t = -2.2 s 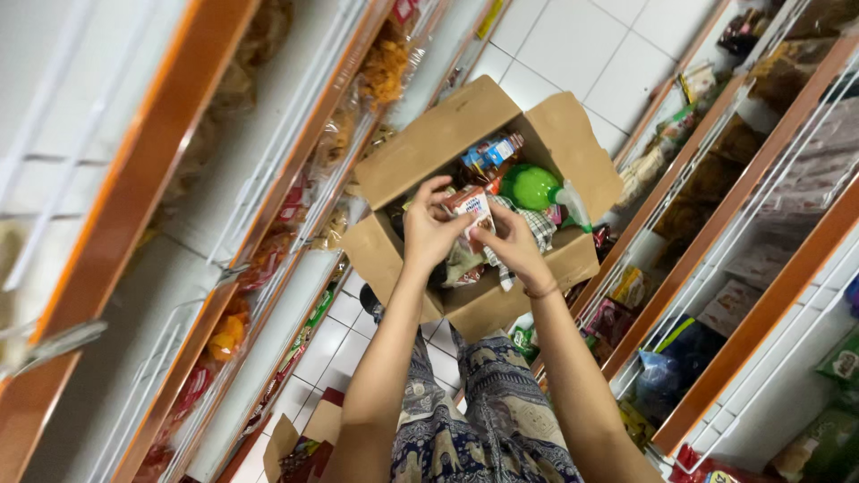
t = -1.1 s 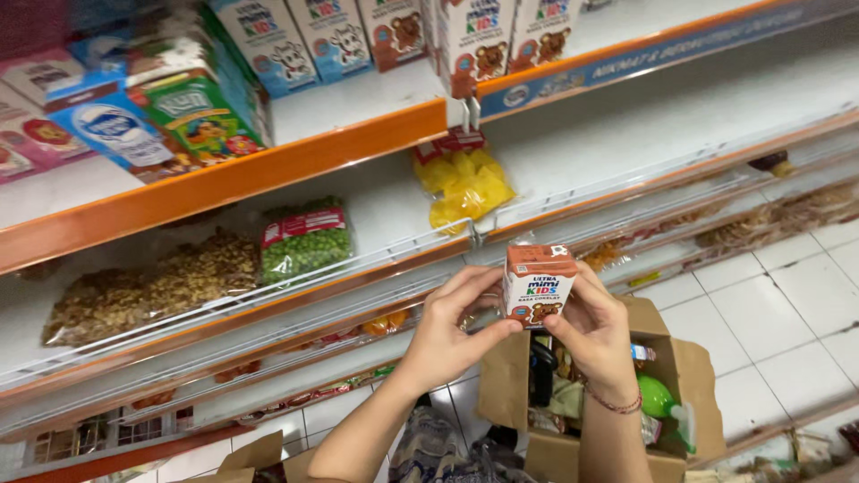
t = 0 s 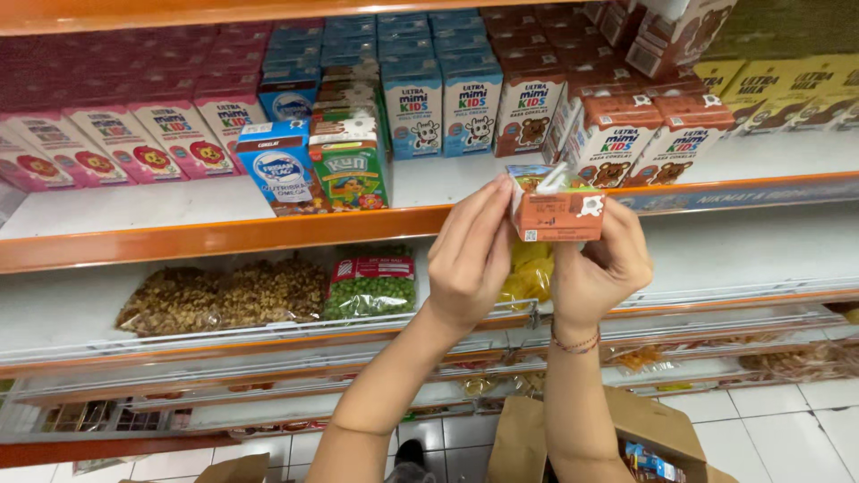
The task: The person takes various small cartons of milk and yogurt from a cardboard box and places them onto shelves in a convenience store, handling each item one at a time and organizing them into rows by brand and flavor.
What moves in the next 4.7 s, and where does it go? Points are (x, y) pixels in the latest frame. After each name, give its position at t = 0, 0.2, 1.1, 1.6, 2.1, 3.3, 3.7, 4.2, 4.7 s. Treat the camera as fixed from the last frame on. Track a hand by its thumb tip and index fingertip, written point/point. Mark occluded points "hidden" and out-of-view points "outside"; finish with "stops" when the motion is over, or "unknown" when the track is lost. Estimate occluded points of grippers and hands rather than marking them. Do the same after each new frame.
brown Ultra Mimi Kids chocolate milk carton: (556, 208) (550, 189) (539, 165) (545, 160) (555, 155) (542, 173) stops
left hand: (501, 214)/(503, 182) (498, 201)/(502, 168) (513, 190)/(498, 172) (510, 192)/(500, 169) (518, 188)/(505, 168) (618, 452)/(627, 439) outside/(621, 470) outside outside
right hand: (559, 211)/(584, 196) (552, 200)/(578, 186) (545, 194)/(570, 174) (550, 187)/(572, 176) (555, 186)/(573, 182) (675, 450)/(686, 446) outside outside (624, 435)/(619, 419)

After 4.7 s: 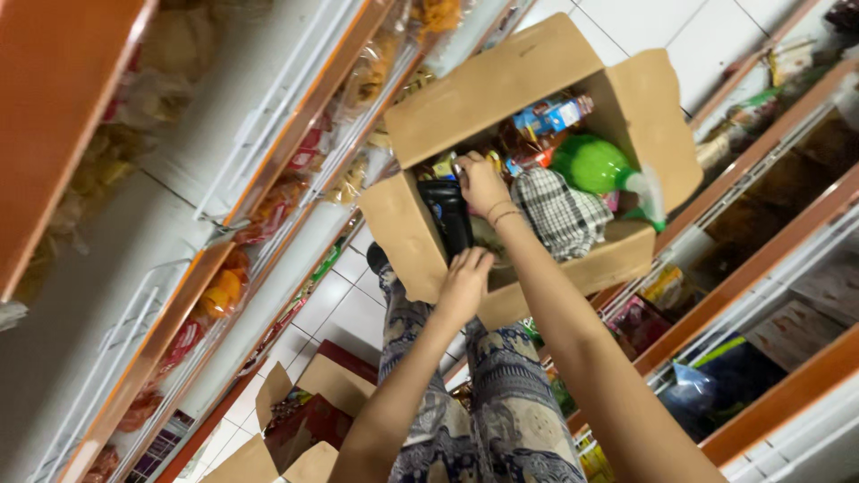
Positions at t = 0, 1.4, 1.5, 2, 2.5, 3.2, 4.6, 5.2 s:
yellow Ultra Milk carton: (447, 168) (491, 202) (510, 236) (509, 232) (508, 227) (438, 291) (441, 276) (456, 266)
olive green cloth: (485, 241) (417, 239) (447, 235) (489, 222) (414, 278) (376, 288) (367, 280) (333, 298)
left hand: (481, 273)/(489, 257) (406, 304)/(409, 275) (435, 328)/(441, 296) (510, 385)/(502, 326) (390, 391)/(389, 347) (331, 430)/(314, 420) (326, 473)/(328, 394) (238, 463)/(262, 358)
right hand: (464, 175)/(453, 161) (498, 231)/(494, 182) (521, 233)/(491, 196) (516, 286)/(499, 240) (511, 281)/(478, 205) (401, 353)/(371, 305) (415, 365)/(390, 296) (459, 390)/(385, 265)

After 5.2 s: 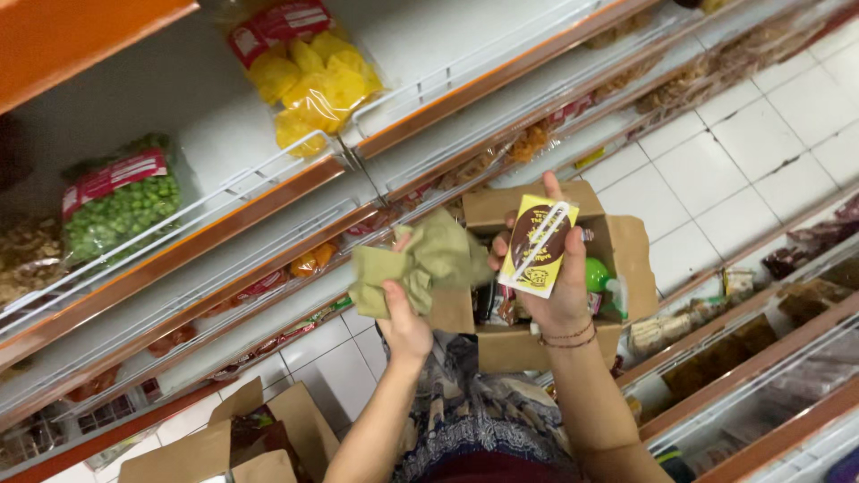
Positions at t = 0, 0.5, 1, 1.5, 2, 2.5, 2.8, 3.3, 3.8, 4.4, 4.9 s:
yellow Ultra Milk carton: (538, 246) (578, 238) (647, 294) (708, 344) (665, 343) (645, 333) (632, 327) (579, 296) (597, 279) (585, 250) (585, 289)
olive green cloth: (419, 266) (534, 275) (589, 269) (578, 280) (550, 275) stops
black and white checkered cloth: (571, 315) (571, 315) (571, 315) (571, 315) (591, 319) (648, 329) (618, 348) (572, 316) (544, 277) (541, 278) (563, 236)
left hand: (386, 280)/(405, 242) (525, 377)/(534, 310) (569, 295)/(566, 255) (556, 290)/(565, 264) (575, 314)/(590, 292) (654, 369)/(682, 337) (629, 376)/(657, 365) (597, 358)/(617, 336) (551, 298)/(552, 268) (555, 305)/(555, 262) (564, 251)/(567, 222)
right hand: (582, 231)/(542, 177) (612, 254)/(583, 206) (589, 285)/(692, 281) (690, 337)/(729, 326) (676, 356)/(675, 334) (643, 352)/(621, 326) (652, 344)/(630, 311) (612, 309)/(582, 280) (615, 285)/(589, 234) (609, 267)/(587, 238) (627, 276)/(590, 250)

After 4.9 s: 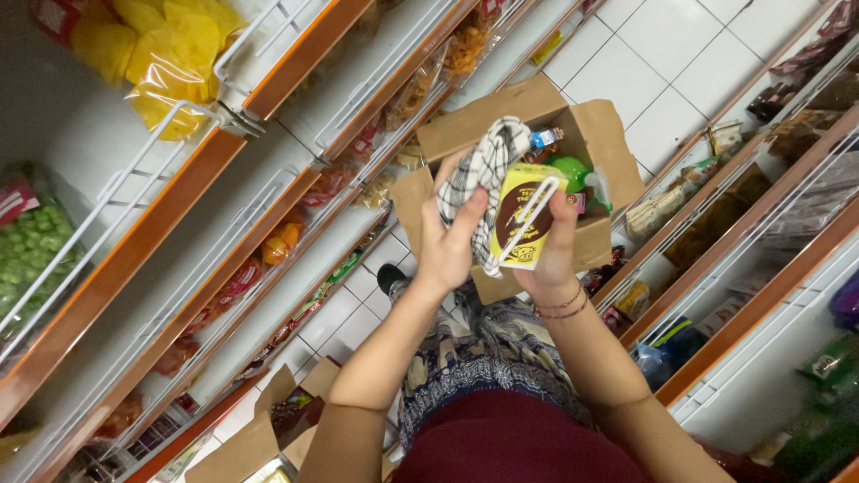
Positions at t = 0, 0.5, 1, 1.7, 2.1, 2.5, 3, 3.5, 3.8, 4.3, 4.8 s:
yellow Ultra Milk carton: (525, 217) (567, 186) (638, 178) (627, 186) (589, 191) (576, 180) (554, 161) (558, 164) (560, 173) (556, 169) (451, 209)
black and white checkered cloth: (479, 174) (500, 218) (535, 257) (537, 221) (537, 221) (537, 221) (537, 221) (537, 221) (537, 221) (537, 221) hidden
black handheld barcode scanner: (522, 182) (522, 182) (522, 182) (470, 200) (470, 205) (489, 212) (517, 243) (498, 223) (465, 199) (455, 222) (431, 279)
left hand: (484, 191)/(481, 153) (528, 240)/(495, 192) (536, 233)/(545, 226) (510, 224)/(474, 208) (503, 224)/(452, 211) (497, 254)/(486, 229) (523, 279)/(512, 244) (507, 265)/(481, 221) (484, 234)/(475, 201) (503, 204)/(501, 174) (453, 276)/(411, 225)
right hand: (563, 191)/(520, 171) (573, 215)/(556, 153) (583, 188)/(677, 157) (607, 195)/(627, 169) (575, 203)/(592, 172) (564, 183)/(577, 157) (543, 170)/(551, 147) (544, 171)/(558, 146) (545, 179)/(562, 153) (536, 188)/(555, 148) (473, 228)/(462, 157)

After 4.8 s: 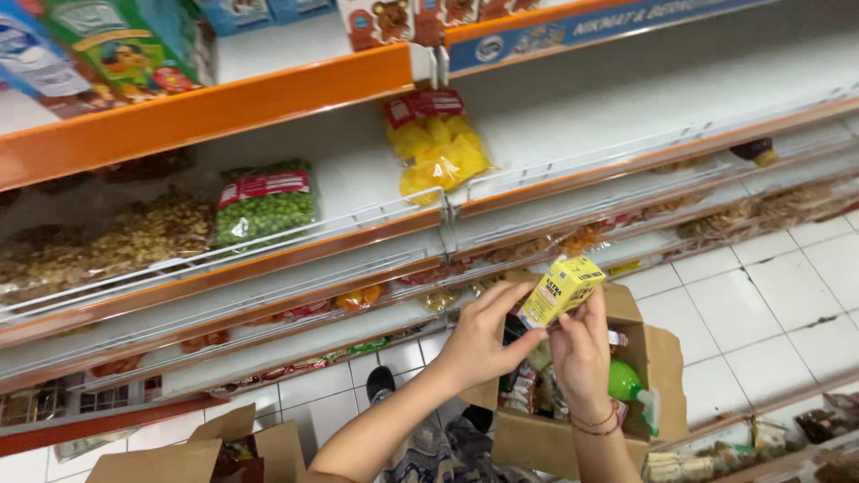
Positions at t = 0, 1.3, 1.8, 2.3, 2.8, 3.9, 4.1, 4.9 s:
yellow Ultra Milk carton: (560, 291) (519, 177) (698, 59) outside outside outside outside hidden
left hand: (543, 334)/(533, 282) (460, 193)/(443, 164) (616, 137)/(624, 81) (605, 106)/(588, 35) (603, 99)/(572, 24) (603, 99)/(576, 20) (597, 110)/(583, 30) (617, 336)/(639, 311)
right hand: (563, 317)/(579, 266) (532, 193)/(564, 175) (665, 83)/(691, 64) (625, 36)/(651, 12) (606, 27)/outside (612, 18)/outside (615, 25)/outside (674, 364)/(693, 361)

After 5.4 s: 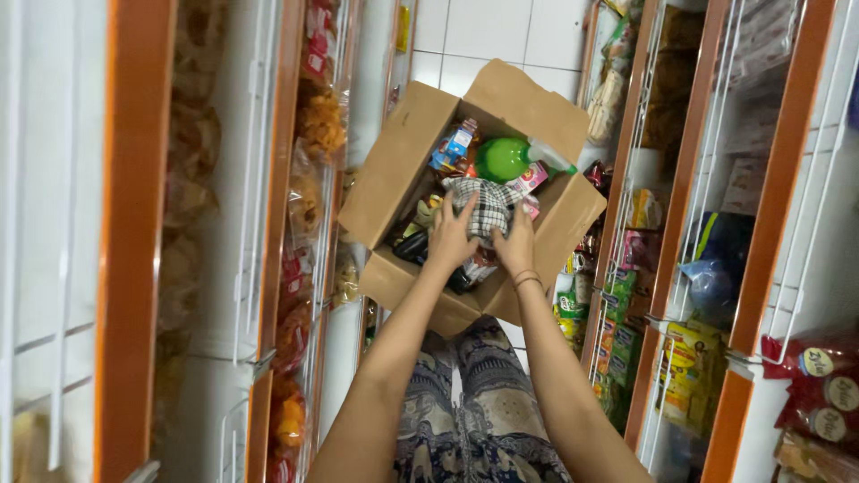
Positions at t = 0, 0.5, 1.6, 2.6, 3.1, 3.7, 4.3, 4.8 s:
black and white checkered cloth: (482, 208) (469, 202) (456, 179) (456, 179) (456, 179) (456, 179) hidden hidden
pink Ultra Mimi Kids strawberry milk carton: hidden hidden (521, 201) outside outside outside outside outside
left hand: (474, 243)/(475, 194) (454, 223)/(455, 204) (506, 212)/(494, 178) outside outside outside outside outside
right hand: (494, 226)/(520, 197) (505, 207)/(516, 181) (513, 219)/(551, 196) (291, 475)/(284, 395) outside outside outside outside

